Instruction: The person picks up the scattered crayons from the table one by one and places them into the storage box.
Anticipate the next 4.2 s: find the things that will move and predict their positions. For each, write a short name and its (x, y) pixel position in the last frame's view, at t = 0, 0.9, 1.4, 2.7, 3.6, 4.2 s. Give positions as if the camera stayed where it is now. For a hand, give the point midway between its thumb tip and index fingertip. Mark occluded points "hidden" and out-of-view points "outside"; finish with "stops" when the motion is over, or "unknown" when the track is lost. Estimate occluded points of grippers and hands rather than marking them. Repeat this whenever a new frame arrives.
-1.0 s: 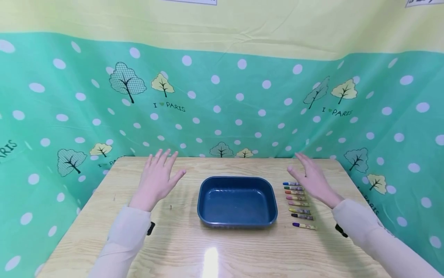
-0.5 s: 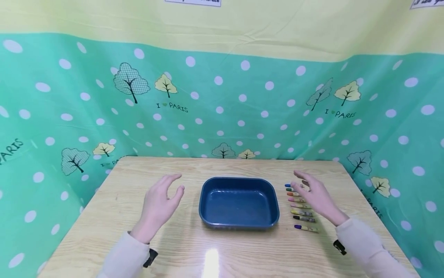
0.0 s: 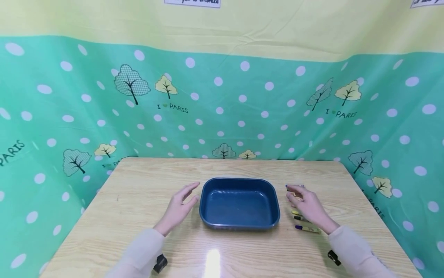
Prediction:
blue crayon: (294, 186) (294, 186) (294, 186) (294, 185) (287, 175) (259, 180)
left hand: (195, 191) (203, 195) stops
right hand: (286, 190) (284, 193) (297, 177) (293, 184) (285, 176) (259, 180)

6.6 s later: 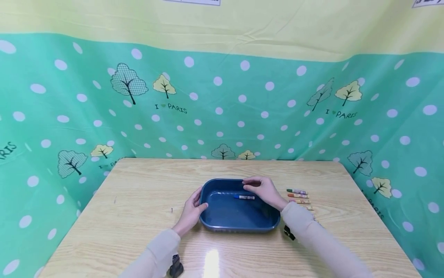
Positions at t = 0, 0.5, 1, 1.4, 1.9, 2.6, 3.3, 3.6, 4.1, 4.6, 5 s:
green crayon: (296, 191) (296, 191) (296, 191) (296, 191) (295, 190) (294, 187) (274, 179) (265, 183) (252, 191) (245, 193) (244, 197)
right hand: (242, 184) (277, 176) (294, 183) (295, 188) (294, 190) (291, 187) (273, 179) (262, 184) (250, 191) (242, 193) (241, 197)

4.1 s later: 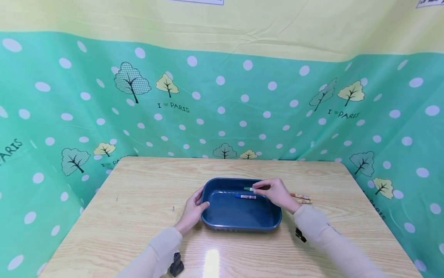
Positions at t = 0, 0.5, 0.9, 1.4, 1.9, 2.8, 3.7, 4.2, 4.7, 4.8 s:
green crayon: (254, 190) (247, 192) (245, 196) (247, 211) stops
right hand: (251, 190) (243, 192) (242, 197) (242, 196) (241, 193) (269, 183) (299, 190) (299, 195) stops

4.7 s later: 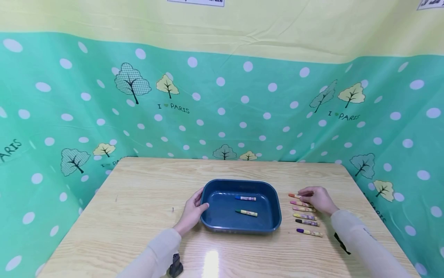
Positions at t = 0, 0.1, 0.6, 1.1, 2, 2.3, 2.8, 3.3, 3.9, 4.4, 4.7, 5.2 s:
orange crayon: (298, 196) (298, 196) (293, 184) (270, 182) (245, 197) (246, 199) (245, 206) stops
right hand: (298, 198) (298, 198) (294, 185) (270, 182) (244, 198) (244, 200) (243, 197) (242, 194) (268, 179) (292, 187) (301, 196) (300, 203)

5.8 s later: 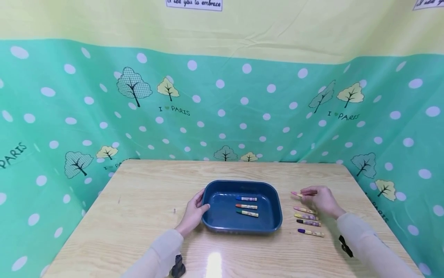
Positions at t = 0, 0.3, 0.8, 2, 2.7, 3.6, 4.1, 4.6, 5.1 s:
pink crayon: (300, 195) (297, 186) (272, 184) (245, 201) stops
right hand: (301, 196) (297, 186) (271, 184) (244, 202) (244, 197) (277, 193) (303, 203) (303, 210) (303, 205)

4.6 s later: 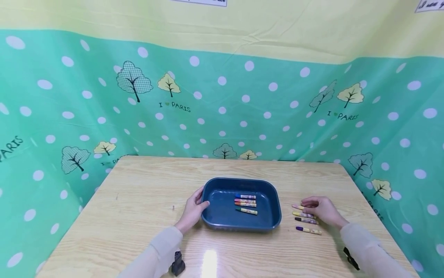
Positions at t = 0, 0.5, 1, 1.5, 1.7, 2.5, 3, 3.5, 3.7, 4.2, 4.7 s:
pale peach crayon: (302, 208) (303, 203) (294, 189) (268, 187) (259, 189) (246, 197) stops
right hand: (301, 208) (301, 203) (290, 188) (266, 187) (257, 189) (243, 198) (243, 197) (244, 192) (255, 189) (288, 196) (301, 210)

